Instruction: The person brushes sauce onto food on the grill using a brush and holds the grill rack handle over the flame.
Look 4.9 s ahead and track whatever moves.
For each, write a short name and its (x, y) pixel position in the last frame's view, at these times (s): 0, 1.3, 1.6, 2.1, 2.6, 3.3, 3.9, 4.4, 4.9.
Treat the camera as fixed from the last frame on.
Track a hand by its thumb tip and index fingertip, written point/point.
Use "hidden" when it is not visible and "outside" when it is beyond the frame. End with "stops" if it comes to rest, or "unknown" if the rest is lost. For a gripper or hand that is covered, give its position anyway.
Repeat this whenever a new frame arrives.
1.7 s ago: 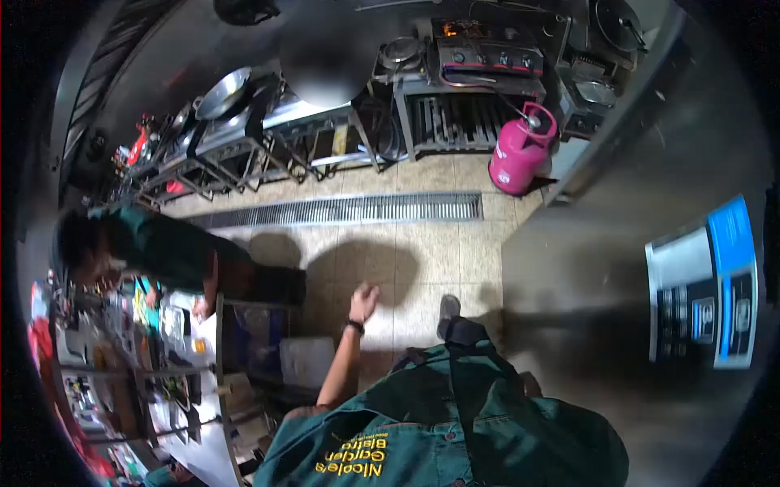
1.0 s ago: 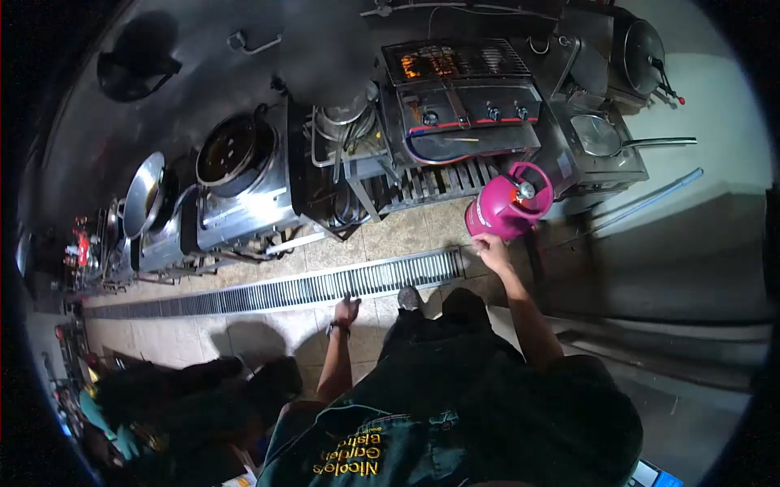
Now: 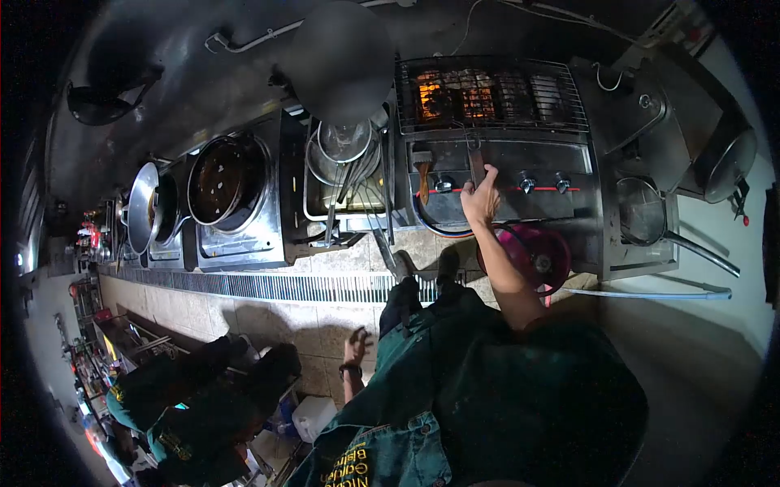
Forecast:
wire grill basket with wooden handle: (463, 112) (505, 90) (465, 97) (457, 104) stops
wooden-handled basting brush: (423, 174) (423, 174) (423, 174) (423, 174) (423, 174) (423, 174) (427, 174) (417, 167) (378, 174)
left hand: (362, 334)/(365, 330) (359, 312)/(360, 310) (355, 313)/(356, 310) (347, 319)/(349, 317) (357, 296)/(356, 292) (379, 255)/(384, 253) (341, 286)/(344, 285) (321, 303)/(324, 305) (311, 299)/(315, 302)
right hand: (473, 182)/(490, 168) (513, 175)/(500, 162) (478, 172)/(491, 158) (463, 173)/(478, 159) (462, 179)/(478, 167) (507, 236)/(508, 236) (414, 207)/(414, 180) (397, 185)/(400, 176) (359, 172)/(364, 174)

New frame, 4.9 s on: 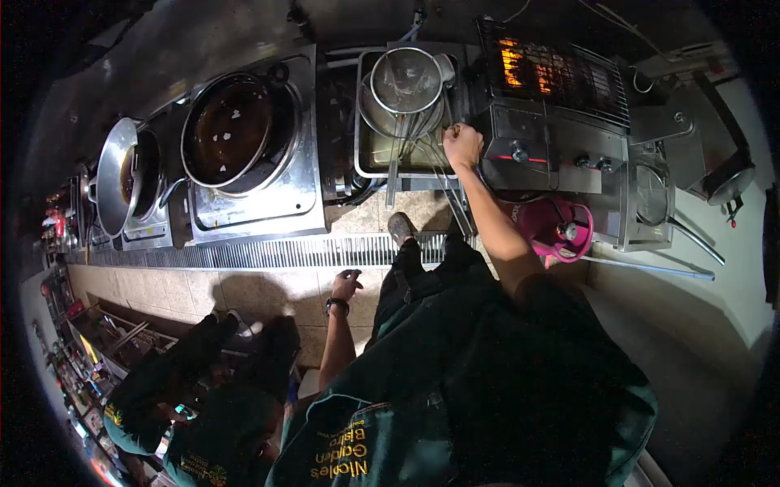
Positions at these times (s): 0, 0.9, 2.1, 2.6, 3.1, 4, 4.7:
wooden-handled basting brush: (448, 131) (487, 119) (587, 70) (585, 69) (545, 43) (522, 38) (557, 57)
left hand: (358, 270)/(359, 273) (380, 262)/(380, 264) (427, 263)/(423, 265) (416, 257)/(412, 260) (408, 265)/(405, 267) (396, 277)/(394, 278) (403, 273)/(401, 274)
right hand: (453, 128)/(456, 131) (519, 120)/(515, 119) (612, 72)/(609, 72) (613, 69)/(607, 73) (567, 33)/(566, 37) (539, 28)/(540, 32) (584, 54)/(581, 56)

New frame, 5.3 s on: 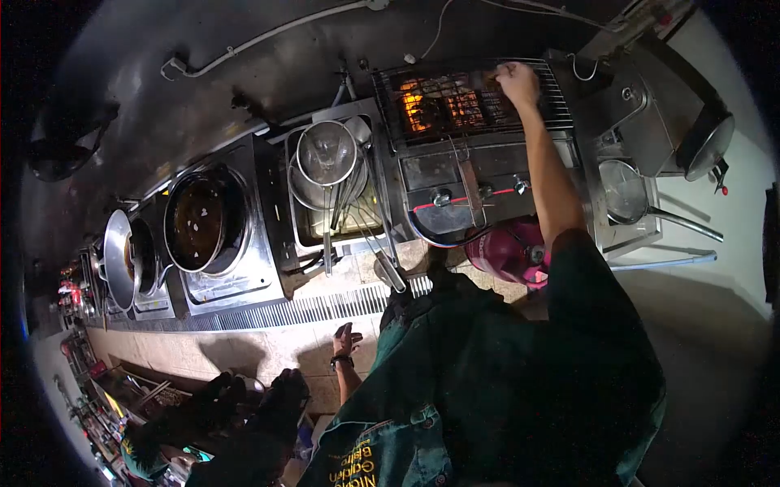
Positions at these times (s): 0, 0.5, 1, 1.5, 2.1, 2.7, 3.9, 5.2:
wooden-handled basting brush: (489, 79) (496, 75) (466, 96) (434, 121) (484, 62) (500, 71) (367, 216) (382, 222)
left hand: (349, 323)/(351, 324) (356, 323)/(359, 322) (345, 334)/(348, 334) (353, 338)/(355, 338) (369, 332)/(371, 333) (359, 325)/(362, 324) (335, 337)/(338, 337) (396, 330)/(395, 330)
right hand: (503, 66)/(504, 69) (506, 69)/(505, 71) (362, 191)/(367, 190) (463, 118)/(458, 119) (507, 53)/(506, 61) (515, 60)/(517, 67) (374, 233)/(366, 221) (469, 191)/(491, 174)

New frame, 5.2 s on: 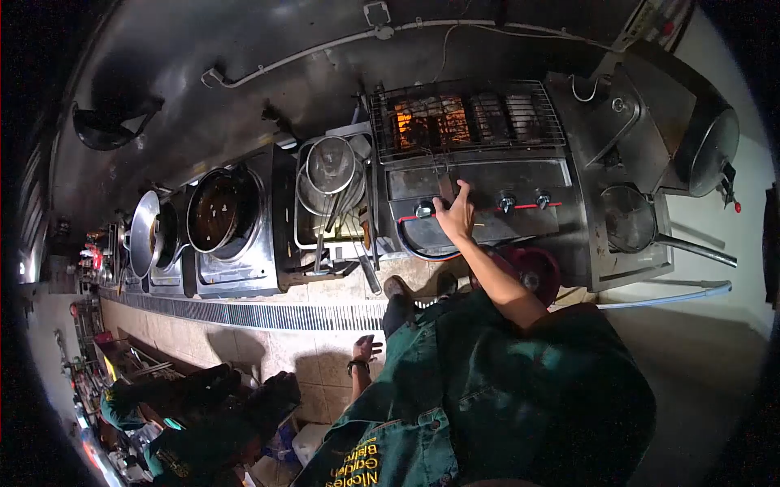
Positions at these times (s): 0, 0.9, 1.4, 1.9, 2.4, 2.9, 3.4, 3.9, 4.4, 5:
left hand: (372, 335)/(373, 336) (368, 332)/(368, 334) (378, 323)/(377, 325) (381, 310)/(381, 313) stops
right hand: (439, 199)/(461, 183) (441, 194)/(457, 178) (506, 247)/(507, 245) (523, 281)/(524, 289) (507, 272)/(509, 275) (503, 282)/(506, 284) stops

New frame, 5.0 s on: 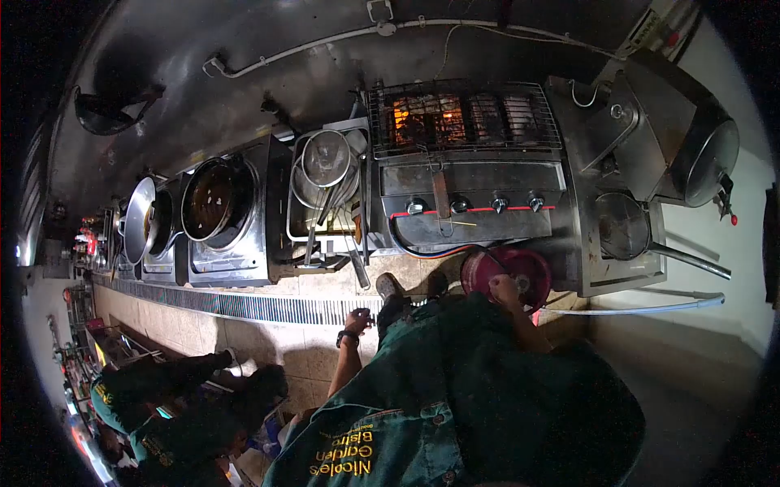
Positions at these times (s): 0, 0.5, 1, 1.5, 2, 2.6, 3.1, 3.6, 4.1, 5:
left hand: (369, 310)/(369, 312) (370, 308)/(371, 315) (337, 356)/(407, 378) (316, 344)/(393, 403) (275, 383)/(371, 423) (379, 275)/(374, 288) (349, 332)/(355, 335) (344, 307)/(347, 305) (352, 321)/(353, 321) (354, 318)/(355, 320)
right hand: (493, 285)/(494, 284) (491, 283)/(494, 284) (493, 284)/(496, 288) (497, 292)/(499, 296) (487, 284)/(490, 285) (450, 194)/(463, 190) (432, 202)/(448, 189) (433, 202)/(448, 188) (434, 197)/(450, 178) (437, 197)/(452, 176)

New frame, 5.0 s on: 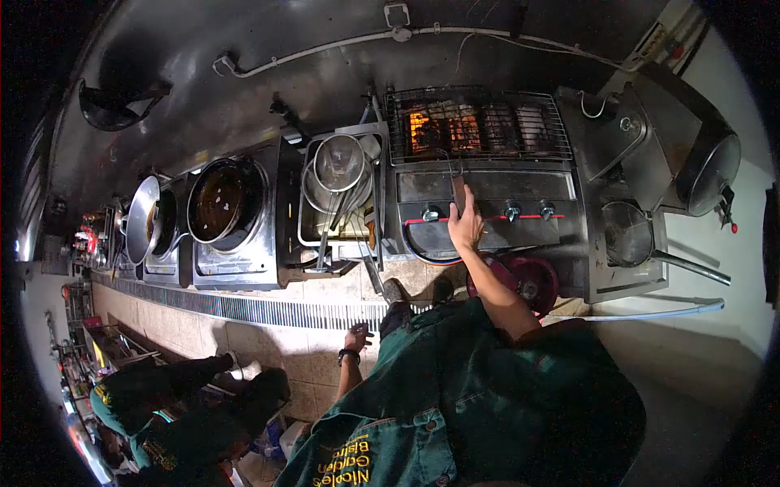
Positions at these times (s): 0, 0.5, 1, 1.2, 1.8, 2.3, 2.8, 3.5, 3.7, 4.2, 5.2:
wire grill basket with wooden handle: (448, 135) (450, 135) (450, 120) (467, 105) (455, 94) (444, 101) (450, 129) stops
left hand: (367, 324)/(366, 325) (367, 323)/(368, 323) (368, 325)/(369, 327) (369, 325)/(372, 326) (370, 324)/(370, 324) (371, 321)/(372, 320) (370, 327)/(369, 327) (370, 323)/(371, 324) (371, 322)/(371, 323) (378, 320)/(378, 321) (381, 317)/(380, 317)
right hand: (456, 204)/(470, 185) (455, 206)/(472, 185) (464, 195)/(478, 175) (487, 183)/(485, 175) (505, 191)/(487, 194) (476, 189)/(488, 169) (461, 196)/(475, 176) (457, 206)/(474, 187) (458, 206)/(477, 188) (503, 264)/(507, 268) (503, 286)/(506, 289)

